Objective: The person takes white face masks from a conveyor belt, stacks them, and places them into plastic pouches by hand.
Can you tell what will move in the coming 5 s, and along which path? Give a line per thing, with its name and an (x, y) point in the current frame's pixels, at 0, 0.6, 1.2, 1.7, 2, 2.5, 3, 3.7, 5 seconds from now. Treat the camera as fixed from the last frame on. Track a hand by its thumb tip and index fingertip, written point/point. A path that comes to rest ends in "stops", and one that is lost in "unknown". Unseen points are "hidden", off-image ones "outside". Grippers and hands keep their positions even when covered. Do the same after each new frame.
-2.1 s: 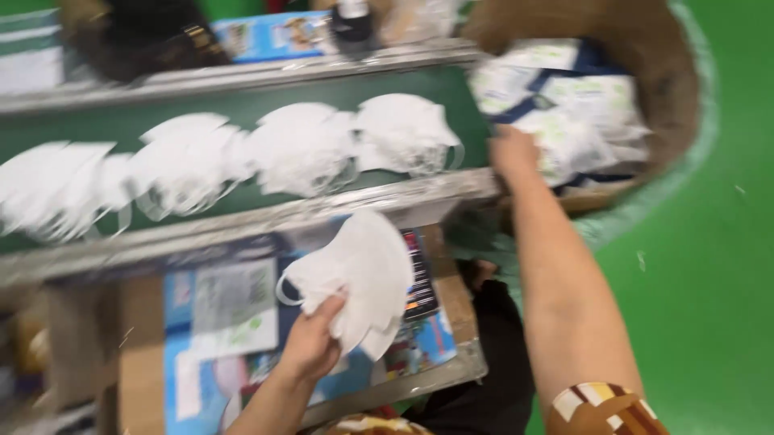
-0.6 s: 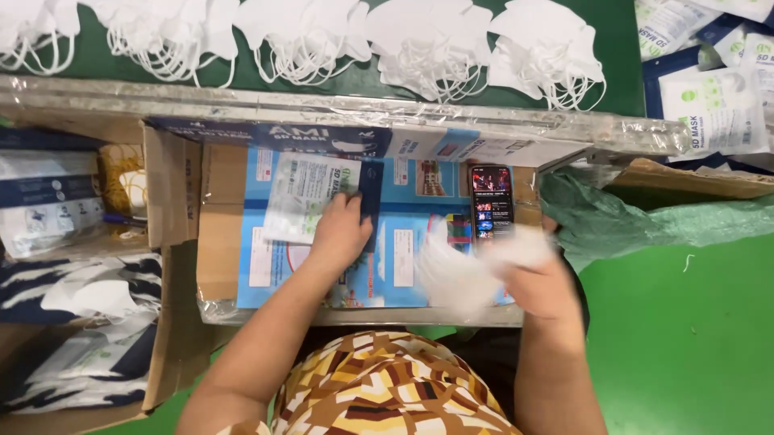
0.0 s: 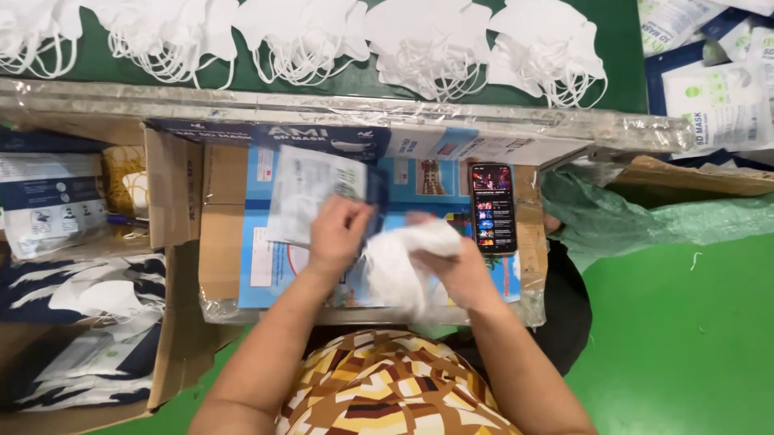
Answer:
stack of white face masks: (405, 260) (416, 235) hidden hidden hidden hidden hidden hidden hidden
stack of white face masks: (547, 51) (547, 51) (547, 51) (599, 22) (658, 83) (438, 238) (598, 330) (417, 242) hidden
white and navy plastic pouch: (324, 199) (379, 261) (414, 260) (686, 88) (686, 88) (686, 88) (686, 88) (686, 88) hidden
white and navy plastic pouch: hidden (325, 188) (325, 188) (325, 188) (325, 188) (325, 188) (321, 197) (370, 198) (348, 273)
left hand: (366, 210)/(358, 211) (388, 235)/(384, 213) (430, 232)/(429, 222) (606, 54)/(599, 18) (635, 74)/(638, 69) (415, 251)/(439, 182) (376, 208)/(371, 189) (395, 221)/(388, 216) (358, 261)/(350, 244)
right hand: (413, 260)/(411, 234) (405, 261)/(401, 249) (439, 233)/(437, 226) (688, 198)/(688, 173) (638, 230)/(633, 208) (438, 257)/(466, 218) (472, 253)/(471, 235) (425, 250)/(425, 231) (405, 273)/(395, 253)

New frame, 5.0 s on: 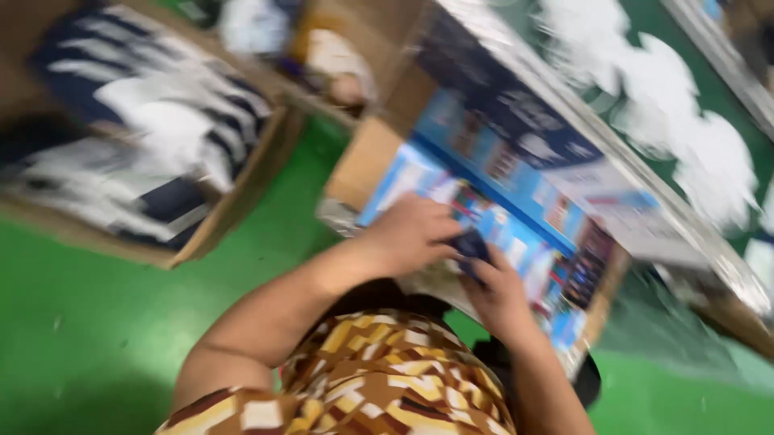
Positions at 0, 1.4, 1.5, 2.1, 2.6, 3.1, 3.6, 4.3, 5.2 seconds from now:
stack of white face masks: (716, 169) (716, 169) (716, 169) (716, 169) (716, 169) (743, 224) outside (511, 287) (514, 281)
bundle of empty plastic pouches: (109, 187) (109, 187) outside (375, 221) (549, 318) (467, 162) (430, 160) stops
left hand: (456, 256)/(458, 236) (127, 166)/(84, 148) (139, 164)/(100, 144) (296, 273)/(309, 247) (423, 253)/(438, 232) (404, 168)/(405, 146) (436, 314)/(459, 273) (496, 314)/(545, 288) (429, 182)/(430, 163)

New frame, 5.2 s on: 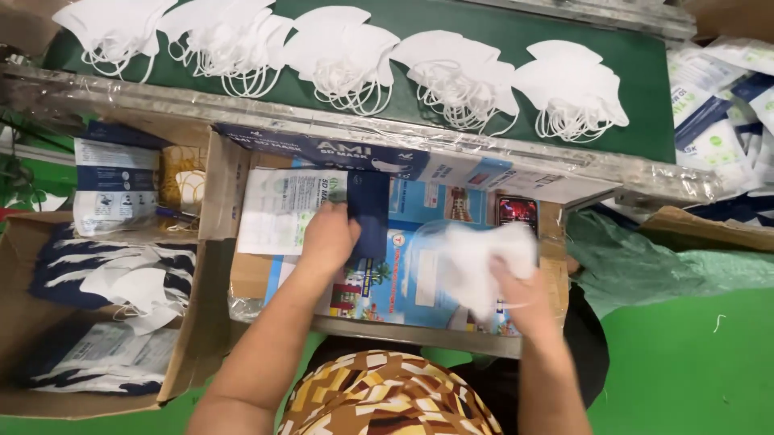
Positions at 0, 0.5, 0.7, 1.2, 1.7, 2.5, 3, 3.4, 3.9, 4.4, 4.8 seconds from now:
stack of white face masks: (481, 263) (421, 276) (428, 257) (438, 257) hidden hidden hidden hidden hidden hidden hidden
stack of white face masks: (568, 87) (568, 87) (568, 87) (568, 87) (568, 87) (568, 87) (594, 162) (456, 256) (439, 281) (435, 273) (446, 263)
white and navy plastic pouch: (321, 213) (340, 212) (371, 218) (399, 287) (413, 286) (727, 183) (743, 170) stops
white and navy plastic pouch: hidden hidden hidden hidden hidden hidden hidden hidden hidden (333, 211) (396, 216)
left hand: (353, 222)/(347, 208) (377, 224)/(369, 226) (401, 250)/(397, 248) (419, 265)/(419, 237) (442, 275)/(439, 261) (574, 134)/(576, 94) (568, 161)/(575, 143) (428, 277)/(456, 215) (393, 248)/(411, 217) (357, 206)/(350, 204) (421, 259)/(414, 256)
right hand: (483, 269)/(483, 261) (438, 281)/(437, 261) (442, 256)/(442, 248) (436, 289)/(435, 270) (449, 285)/(452, 257) (685, 264)/(657, 234) (596, 268)/(609, 245) (452, 282)/(479, 244) (453, 290)/(450, 272) (452, 284)/(447, 265) (450, 254)/(458, 244)

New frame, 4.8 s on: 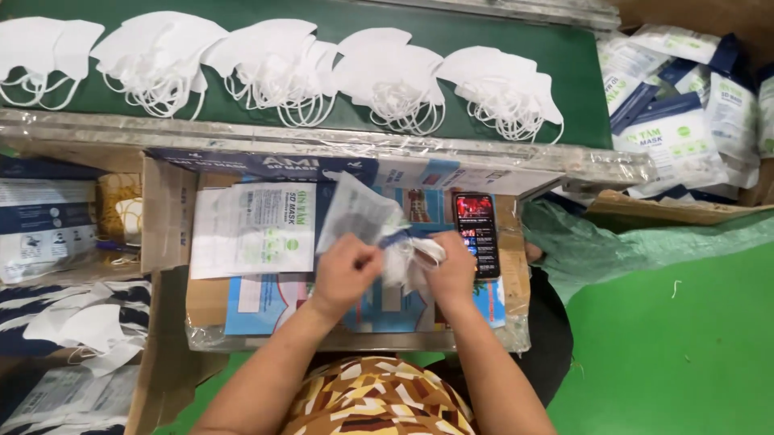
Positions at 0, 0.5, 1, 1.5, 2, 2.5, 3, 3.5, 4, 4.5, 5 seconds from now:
stack of white face masks: (411, 260) (396, 252) hidden hidden hidden hidden hidden hidden hidden hidden hidden
stack of white face masks: (502, 91) (502, 91) (502, 91) (502, 91) (502, 91) (525, 128) (409, 264) (489, 285) (396, 277) (416, 249) (410, 291)
white and navy plastic pouch: (360, 220) (358, 292) (365, 273) (374, 276) (709, 105) (688, 137) stops
white and navy plastic pouch: hidden hidden hidden hidden hidden hidden hidden (285, 229) (325, 216) (369, 255) (378, 298)
left hand: (384, 260)/(377, 257) (383, 246)/(381, 219) (397, 253)/(394, 241) (413, 254)/(411, 248) (521, 98)/(507, 46) (505, 133)/(514, 107) (396, 289)/(419, 230) (318, 232)/(312, 217) (355, 244)/(349, 241) (403, 269)/(396, 236) (408, 265)/(407, 256)
right hand: (414, 251)/(421, 240) (395, 273)/(397, 253) (415, 277)/(415, 251) (420, 265)/(418, 252) (574, 223)/(561, 202) (540, 238)/(552, 213) (396, 289)/(429, 237) (455, 265)/(450, 259) (406, 283)/(402, 255) (408, 275)/(404, 268) (401, 300)/(398, 295)

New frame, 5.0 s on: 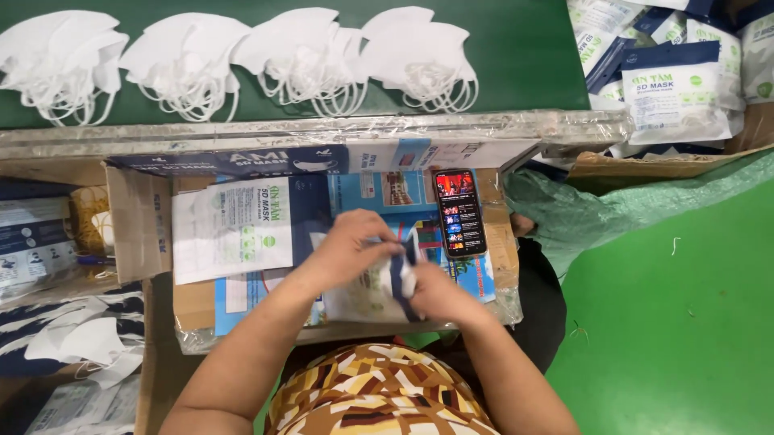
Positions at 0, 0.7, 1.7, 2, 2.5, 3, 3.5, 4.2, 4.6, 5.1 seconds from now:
stack of white face masks: (417, 57) (417, 57) (492, 26) (449, 201) (401, 241) (476, 325) (355, 312) (401, 252) hidden hidden
white and navy plastic pouch: (373, 288) (379, 284) (620, 67) stops
white and navy plastic pouch: hidden hidden hidden hidden hidden (258, 226) (265, 224) (381, 288) (390, 281) (399, 265)
left hand: (396, 254)/(395, 244) (398, 256)/(397, 247) (471, 48)/(475, 29) (410, 206)/(413, 160) (387, 260)/(399, 203) (301, 222)/(294, 203) (319, 215)/(311, 217) (381, 262)/(378, 232) (390, 257)/(387, 248) (389, 225)/(386, 215)
right hand: (395, 287)/(392, 283) (407, 266)/(406, 246) (497, 227)/(489, 212) (471, 212)/(471, 191) (394, 257)/(404, 231) (441, 264)/(430, 251) (379, 289)/(375, 272) (397, 279)/(392, 266) (408, 280)/(401, 267) (442, 246)/(440, 243)

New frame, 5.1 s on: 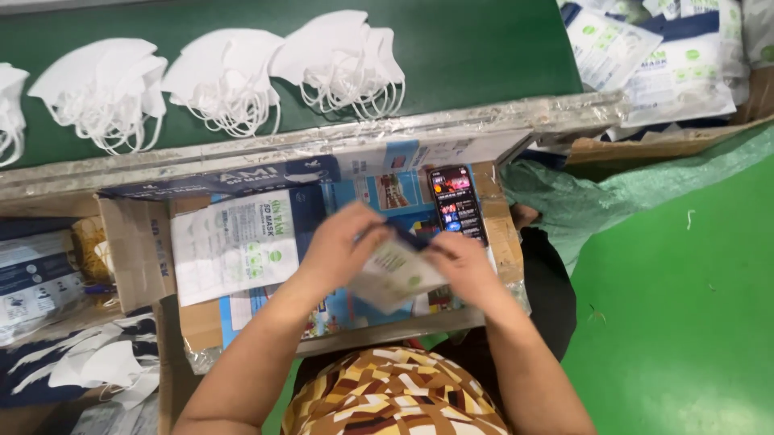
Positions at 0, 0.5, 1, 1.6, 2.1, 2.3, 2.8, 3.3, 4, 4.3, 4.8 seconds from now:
stack of white face masks: (339, 63) (368, 37) (391, 251) (397, 250) (429, 238) (393, 252) (418, 247) hidden hidden hidden hidden
white and navy plastic pouch: (393, 268) (625, 43) stops
white and navy plastic pouch: hidden hidden hidden hidden (269, 240) (277, 231) (348, 240) (377, 296) (382, 282) (387, 289) (387, 287)
left hand: (383, 228)/(379, 218) (374, 67)/(368, 35) (359, 265)/(348, 194) (379, 280)/(393, 233) (304, 228)/(295, 220) (312, 221)/(304, 226) (387, 262)/(379, 258) (392, 278)/(383, 258) (383, 257)/(380, 251) (387, 262)/(383, 257) (381, 258)/(385, 253)
right hand: (441, 244)/(439, 241) (476, 227)/(466, 215) (397, 274)/(406, 232) (396, 268)/(394, 249) (423, 257)/(420, 243) (407, 282)/(396, 266) (406, 254)/(406, 247) (410, 295)/(397, 287) (408, 269)/(403, 249) (403, 272)/(398, 247) (408, 275)/(411, 268)

